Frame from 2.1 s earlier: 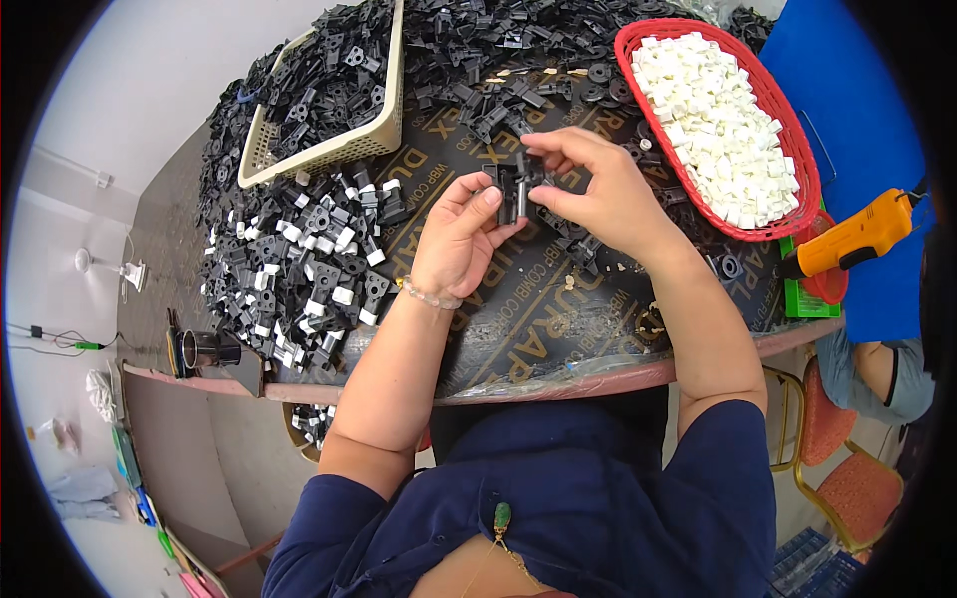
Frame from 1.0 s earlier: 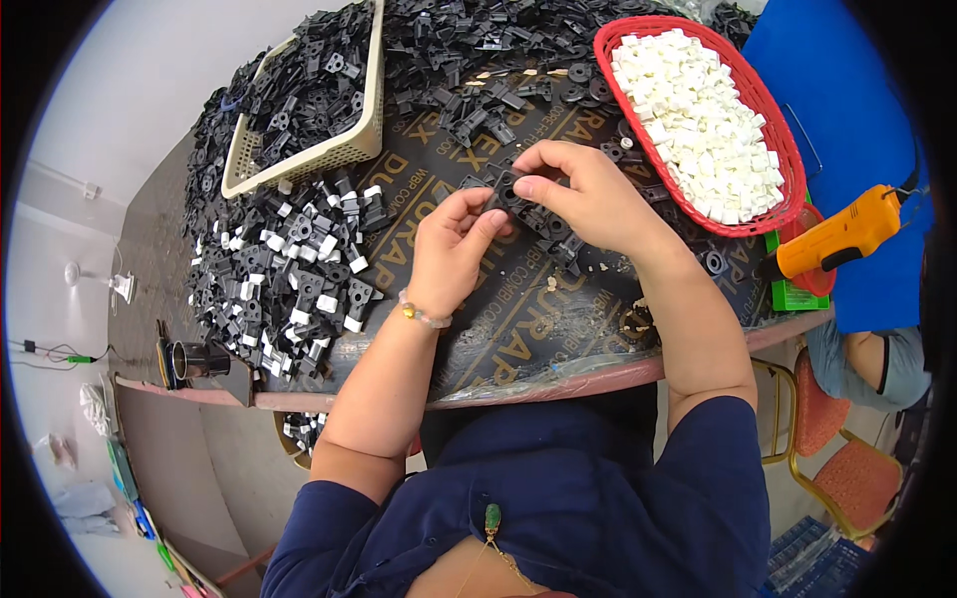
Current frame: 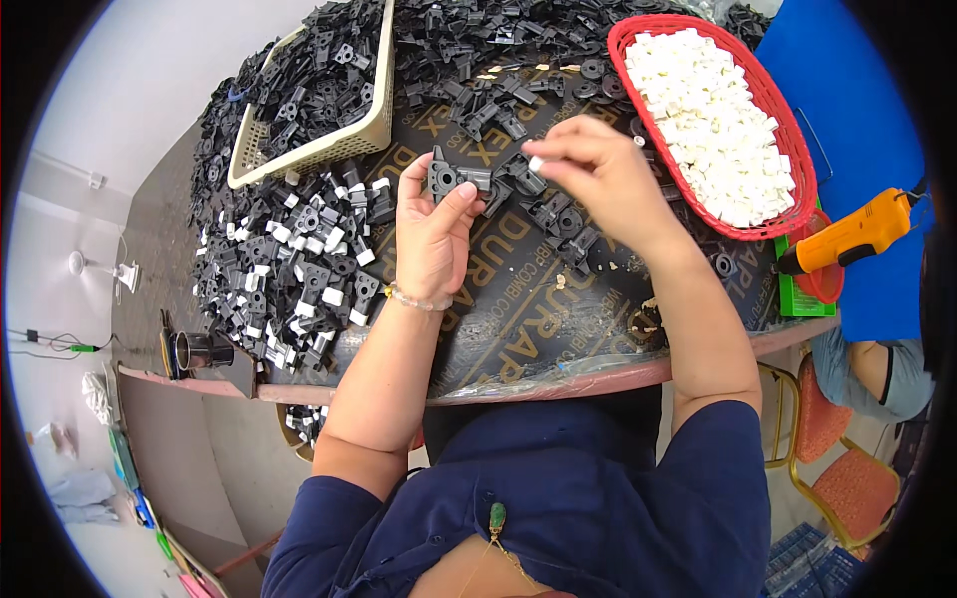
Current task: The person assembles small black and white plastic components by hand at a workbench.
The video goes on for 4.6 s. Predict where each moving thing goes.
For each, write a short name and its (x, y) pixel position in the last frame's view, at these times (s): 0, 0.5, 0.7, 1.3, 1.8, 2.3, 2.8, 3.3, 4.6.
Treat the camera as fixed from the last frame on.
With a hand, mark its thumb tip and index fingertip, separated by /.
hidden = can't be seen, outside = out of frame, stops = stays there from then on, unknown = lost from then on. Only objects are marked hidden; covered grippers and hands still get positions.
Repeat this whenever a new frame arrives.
black plastic bracket: (461, 182) (473, 187) (470, 187) (405, 158) hidden hidden hidden hidden hidden
black plastic plate with holes: (453, 179) (467, 187) (466, 187) (404, 155) hidden hidden hidden hidden hidden
white plastic cap: (535, 163) (519, 188) (515, 189) (409, 185) hidden hidden hidden hidden hidden
black plastic bracket: hidden hidden hidden hidden (469, 233) (469, 233) (469, 233) (469, 233) (464, 188)
left hand: (473, 188)/(440, 155) (488, 196)/(445, 152) (491, 197)/(448, 153) (413, 175)/(463, 163) (368, 188)/(392, 174) (417, 179)/(416, 167) (439, 179)/(437, 163) (463, 186)/(460, 167) (446, 175)/(460, 171)
right hand: (551, 169)/(536, 148) (513, 195)/(504, 173) (513, 196)/(506, 173) (394, 210)/(390, 140) (411, 163)/(403, 146) (478, 271)/(475, 254) (410, 167)/(396, 137) (554, 198)/(564, 156) (565, 150)/(559, 129)

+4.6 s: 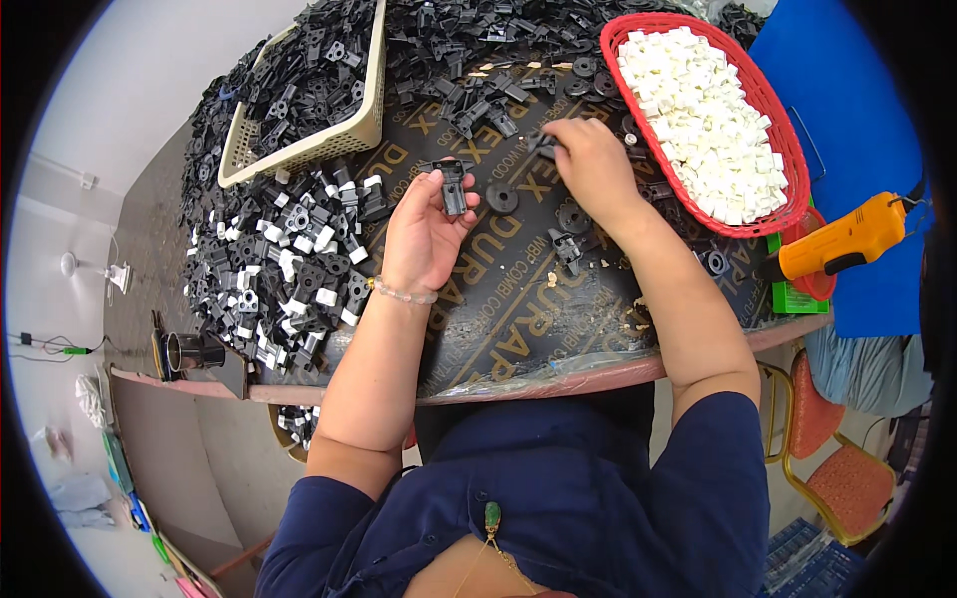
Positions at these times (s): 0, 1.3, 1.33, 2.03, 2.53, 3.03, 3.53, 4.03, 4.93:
black plastic bracket: (452, 187) (452, 181) (457, 182) (474, 191) (476, 193) (488, 183) (503, 200) (482, 192) (461, 182)
black plastic plate with holes: (544, 147) (554, 163) (544, 172) (497, 194) (495, 192) (499, 183) (511, 194) (483, 184) (454, 182)
left hand: (433, 174)/(447, 170) (440, 173)/(447, 163) (444, 173)/(450, 162) (473, 191)/(480, 169) (476, 192)/(480, 172) (492, 198)/(501, 163) (501, 218)/(500, 199) (493, 212)/(481, 188) (476, 195)/(443, 159)
right hand: (553, 148)/(547, 127) (574, 179)/(551, 165) (564, 181)/(535, 167) (520, 209)/(507, 173) (512, 222)/(502, 162) (505, 218)/(510, 164) (516, 198)/(516, 181) (699, 142)/(705, 131) (498, 196)/(494, 178)

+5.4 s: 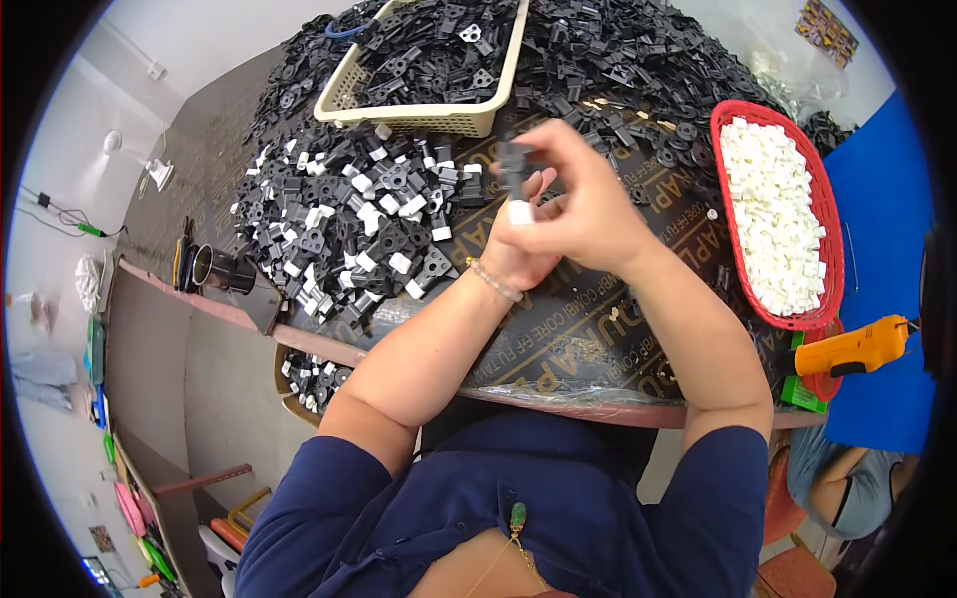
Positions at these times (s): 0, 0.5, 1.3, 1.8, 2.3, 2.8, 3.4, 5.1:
black plastic bracket: hidden hidden hidden (582, 215) (585, 216) (604, 220) (587, 197) (404, 160)
black plastic plate with holes: hidden hidden (650, 208) (609, 223) (613, 218) (615, 218) (588, 188) (404, 153)
left hand: (531, 176)/(561, 168) (489, 164)/(504, 150) (555, 219)/(594, 205) (587, 213)/(576, 189) (585, 217)/(595, 189) (603, 239)/(611, 221) (586, 216)/(590, 206) (515, 177)/(549, 172)
right hand: (506, 233)/(513, 153) (447, 141)/(454, 139) (657, 217)/(651, 193) (616, 232)/(613, 196) (624, 223)/(626, 188) (618, 223)/(623, 189) (760, 212)/(769, 213) (408, 215)/(423, 121)

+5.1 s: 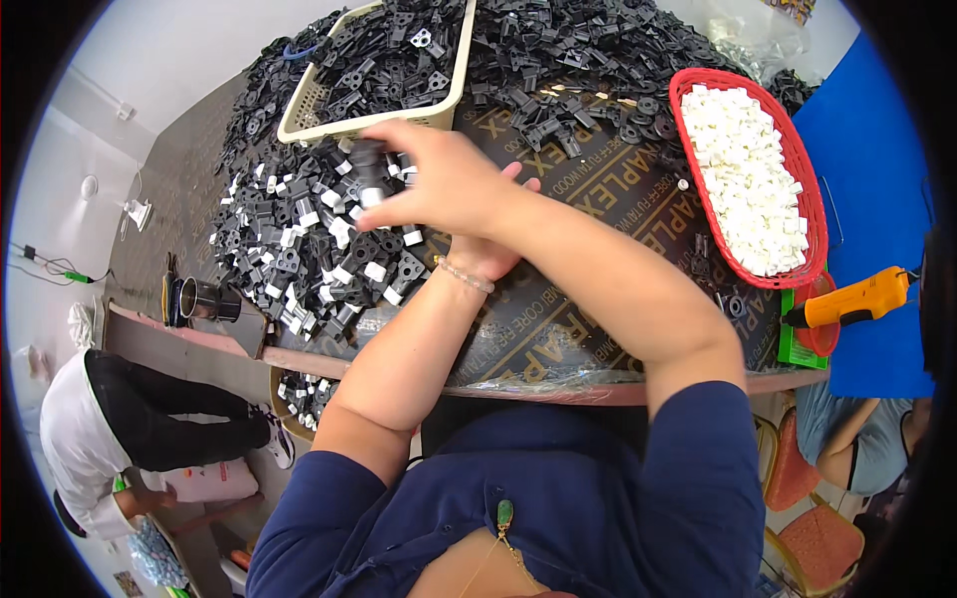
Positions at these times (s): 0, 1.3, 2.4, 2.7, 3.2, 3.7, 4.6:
black plastic bracket: hidden (465, 153) (545, 192) (548, 202) (558, 201) (561, 204) (569, 199)
black plastic plate with holes: hidden (506, 204) (566, 195) (563, 204) (577, 201) (568, 200) (575, 193)
left hand: (483, 173)/(517, 164) (457, 151)/(453, 136) (537, 183)/(544, 177) (547, 192)/(553, 184) (552, 199)/(556, 188) (556, 202)/(562, 185) (558, 212)/(561, 204)
right hand: (378, 221)/(383, 128) (527, 240)/(518, 216) (572, 208)/(567, 142) (569, 213)/(567, 139) (577, 214)/(574, 135) (578, 216)/(569, 140) (633, 169)/(629, 151)

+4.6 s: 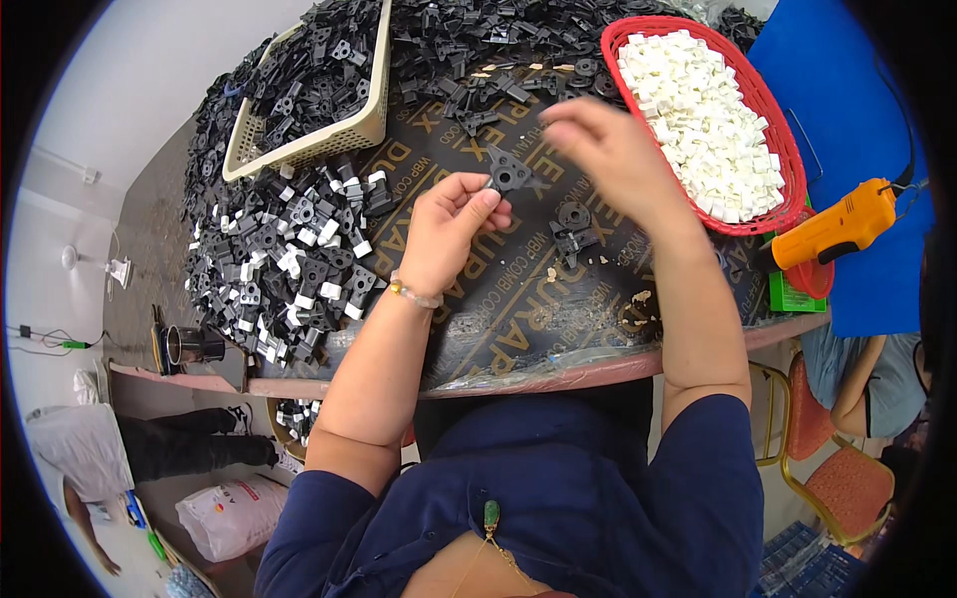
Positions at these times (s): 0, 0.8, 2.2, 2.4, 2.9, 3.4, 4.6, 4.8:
black plastic bracket: (504, 179) (462, 174) hidden hidden hidden hidden hidden hidden
black plastic plate with holes: (508, 172) (453, 171) hidden hidden hidden hidden hidden hidden
white plastic cap: hidden (530, 155) (318, 215) hidden hidden hidden hidden hidden
left hand: (494, 195)/(497, 186) (472, 180)/(447, 149) (398, 167)/(430, 163) (401, 165)/(430, 163) (495, 193)/(482, 158) (481, 209)/(495, 186) (481, 204)/(473, 173) (476, 192)/(464, 155)
right hand: (563, 133)/(558, 117) (527, 156)/(528, 139) (294, 177)/(280, 119) (443, 65)/(431, 36) (531, 203)/(514, 179) (681, 140)/(679, 127) (594, 193)/(581, 170) (598, 187)/(596, 172)

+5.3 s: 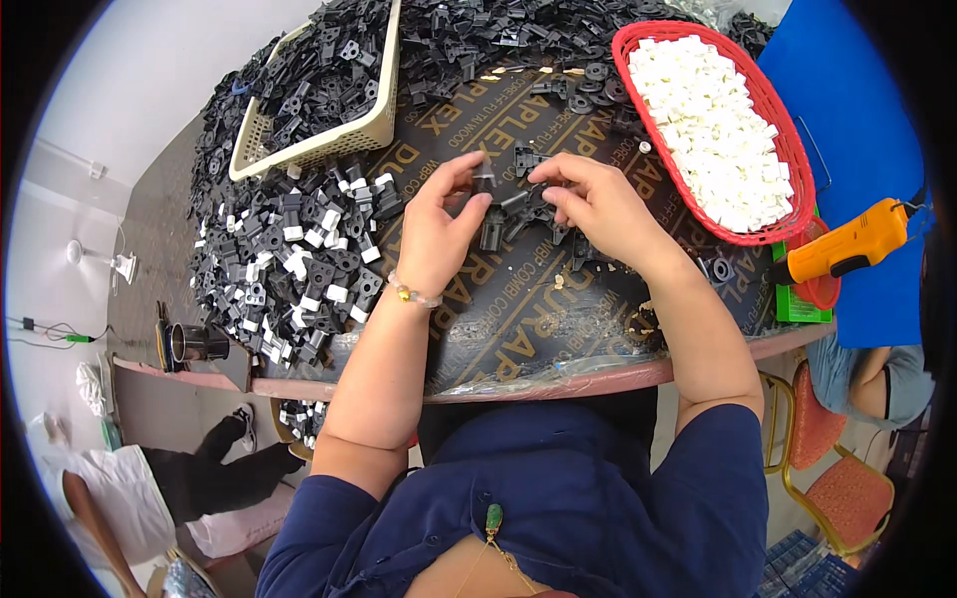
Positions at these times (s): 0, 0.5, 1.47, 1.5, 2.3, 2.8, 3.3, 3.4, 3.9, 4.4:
black plastic bracket: (481, 175) (504, 195) (523, 203) (522, 203) (474, 183) (477, 188) (384, 187) (307, 204) hidden hidden
black plastic plate with holes: (526, 194) (522, 191) (531, 195) (527, 195) (465, 180) (468, 187) (384, 181) (306, 197) hidden hidden
white plastic cap: hidden hidden hidden hidden (547, 172) (516, 195) (389, 218) (313, 229) hidden hidden
left hand: (484, 197)/(478, 158) (495, 202)/(507, 177) (517, 221)/(517, 210) (515, 219)/(516, 208) (485, 192)/(461, 157) (496, 196)/(462, 151) (409, 170)/(455, 146) (410, 173)/(455, 155) (417, 170)/(447, 161) (478, 180)/(497, 166)
right hand: (547, 201)/(531, 184) (536, 214)/(524, 165) (546, 195)/(547, 185) (553, 185)/(552, 175) (559, 179)/(549, 157) (520, 205)/(510, 180) (386, 237)/(373, 156) (323, 243)/(303, 166) (537, 88)/(538, 69) (523, 183)/(509, 171)

